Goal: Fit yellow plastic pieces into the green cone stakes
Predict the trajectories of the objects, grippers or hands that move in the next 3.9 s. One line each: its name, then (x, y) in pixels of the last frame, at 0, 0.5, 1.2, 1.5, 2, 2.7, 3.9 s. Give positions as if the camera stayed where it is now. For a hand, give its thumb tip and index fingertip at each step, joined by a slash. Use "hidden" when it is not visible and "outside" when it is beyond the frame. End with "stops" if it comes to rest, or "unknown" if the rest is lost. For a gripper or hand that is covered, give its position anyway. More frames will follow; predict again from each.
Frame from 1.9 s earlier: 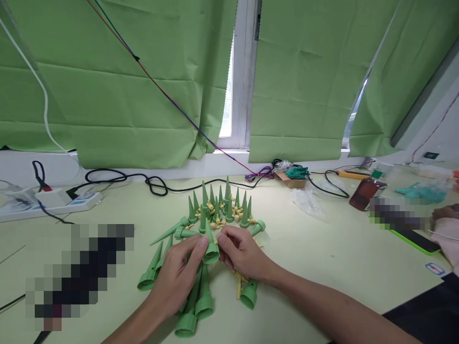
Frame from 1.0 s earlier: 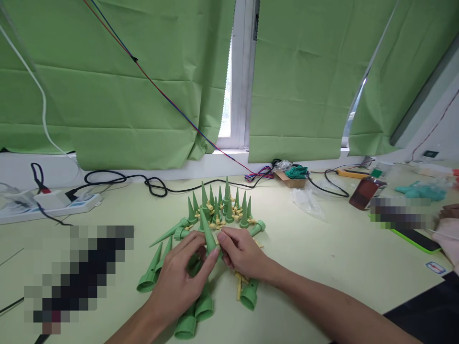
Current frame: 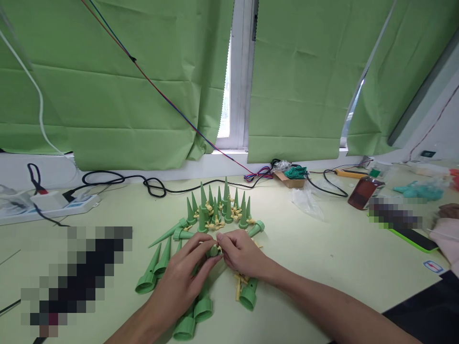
left hand: (213, 257)/(221, 249) (219, 251)/(211, 261) (220, 250)/(219, 253) (220, 252)/(218, 254) (215, 255)/(214, 263) stops

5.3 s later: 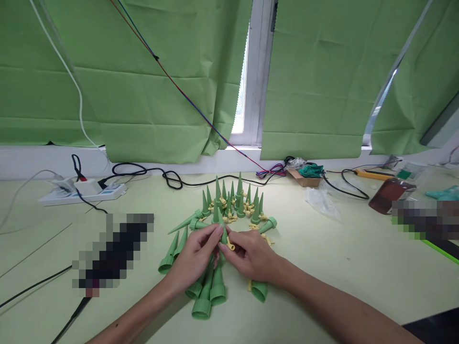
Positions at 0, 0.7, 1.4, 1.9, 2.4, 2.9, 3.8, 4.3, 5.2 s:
green cone stake: (223, 234) (223, 234) (220, 238) (226, 248) (232, 261) stops
yellow T-shaped valve body: (230, 246) (228, 246) (222, 236) (234, 246) (241, 261) stops
left hand: (225, 228)/(229, 243) (225, 228)/(227, 245) (218, 221)/(224, 227) (227, 233)/(222, 230) (229, 239)/(230, 243) (227, 244)/(228, 251) (228, 239)/(227, 241) (230, 242)/(231, 240) (226, 232)/(229, 238)
right hand: (223, 249)/(238, 256) (223, 249)/(236, 256) (232, 231)/(239, 242) (239, 235)/(226, 237) (244, 237)/(232, 239) (241, 231)/(236, 239) (233, 227)/(222, 229) (230, 230)/(224, 234) (231, 228)/(224, 229)

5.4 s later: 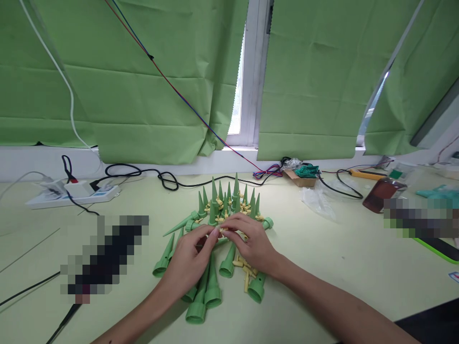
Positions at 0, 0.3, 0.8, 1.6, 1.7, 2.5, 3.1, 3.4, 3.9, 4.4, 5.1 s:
green cone stake: (228, 262) (228, 262) (228, 262) (228, 262) (228, 262) (222, 262) (221, 247) (221, 246) (219, 247) (204, 240) (203, 243)
yellow T-shaped valve body: (237, 263) (237, 263) (237, 263) (237, 263) (237, 263) (233, 259) (230, 247) (230, 243) (230, 242) (219, 227) (220, 229)
yellow valve handle plug: (221, 230) (223, 231) (224, 227) (229, 222) (229, 223) (228, 226) (232, 220) (231, 223) (229, 222) (225, 221) (223, 223)
left hand: (221, 231)/(222, 241) (221, 231)/(221, 243) (220, 231)/(220, 240) (232, 255)/(237, 263) (232, 255)/(234, 268) (231, 260)/(231, 262) (228, 249)/(232, 243) (228, 246)/(232, 237) (229, 247)/(234, 233) (218, 233)/(221, 219) (217, 234)/(221, 219)
right hand: (226, 230)/(218, 231) (224, 233)/(219, 233) (228, 229)/(224, 230) (232, 225)/(228, 226) (231, 226)/(227, 227) (230, 227)/(226, 229) (234, 222)/(230, 224) (233, 224)/(229, 225) (234, 224)/(227, 225) (234, 223)/(226, 224) (228, 229)/(223, 227)

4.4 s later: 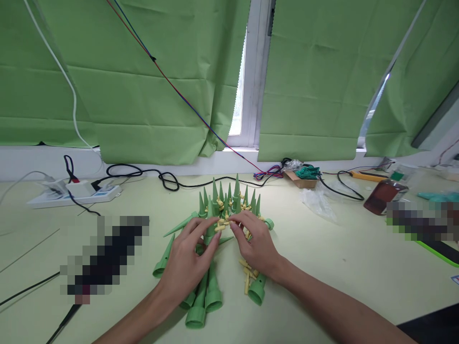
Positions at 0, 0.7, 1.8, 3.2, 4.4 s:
right hand: (235, 224)/(227, 225) (229, 230)/(223, 228) stops

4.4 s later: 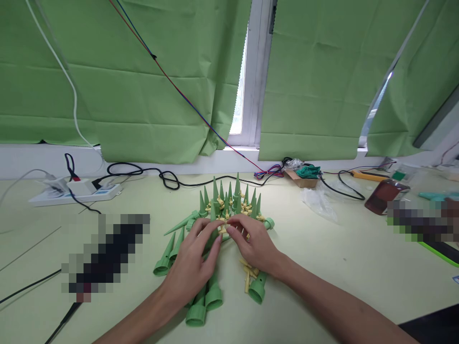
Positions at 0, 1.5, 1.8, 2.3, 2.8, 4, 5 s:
right hand: (228, 228)/(226, 230) (226, 234)/(222, 227) (228, 232)/(224, 233) (227, 229)/(232, 240) (228, 233)/(224, 235) stops

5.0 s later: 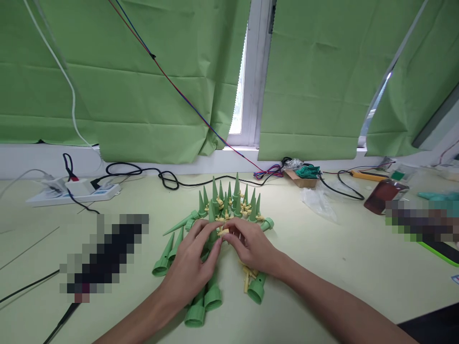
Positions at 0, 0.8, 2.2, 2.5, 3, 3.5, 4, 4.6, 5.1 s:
green cone stake: (208, 246) (210, 245) (210, 244) (210, 245) (211, 245) (211, 245) (228, 244) (234, 247) (236, 242)
yellow T-shaped valve body: (223, 232) (223, 233) (223, 234) (224, 233) (224, 234) (223, 235) (235, 251) (238, 255) (234, 247)
yellow valve handle plug: (225, 230) (226, 230) (226, 231) (226, 230) hidden hidden hidden (239, 258) (234, 250)
left hand: (219, 239)/(225, 227) (220, 241)/(226, 228) (219, 240)/(225, 227) (219, 241)/(226, 227) (219, 240)/(226, 227) (219, 240)/(226, 226) (229, 253)/(234, 225) (230, 252)/(236, 224) (224, 245)/(230, 232)
right hand: (226, 234)/(224, 235) (227, 233)/(230, 242) (227, 235)/(231, 242) (227, 235)/(236, 244) (227, 234)/(239, 246) (227, 232)/(237, 246) (236, 219)/(239, 235) (235, 217)/(241, 232) (238, 213)/(242, 227)

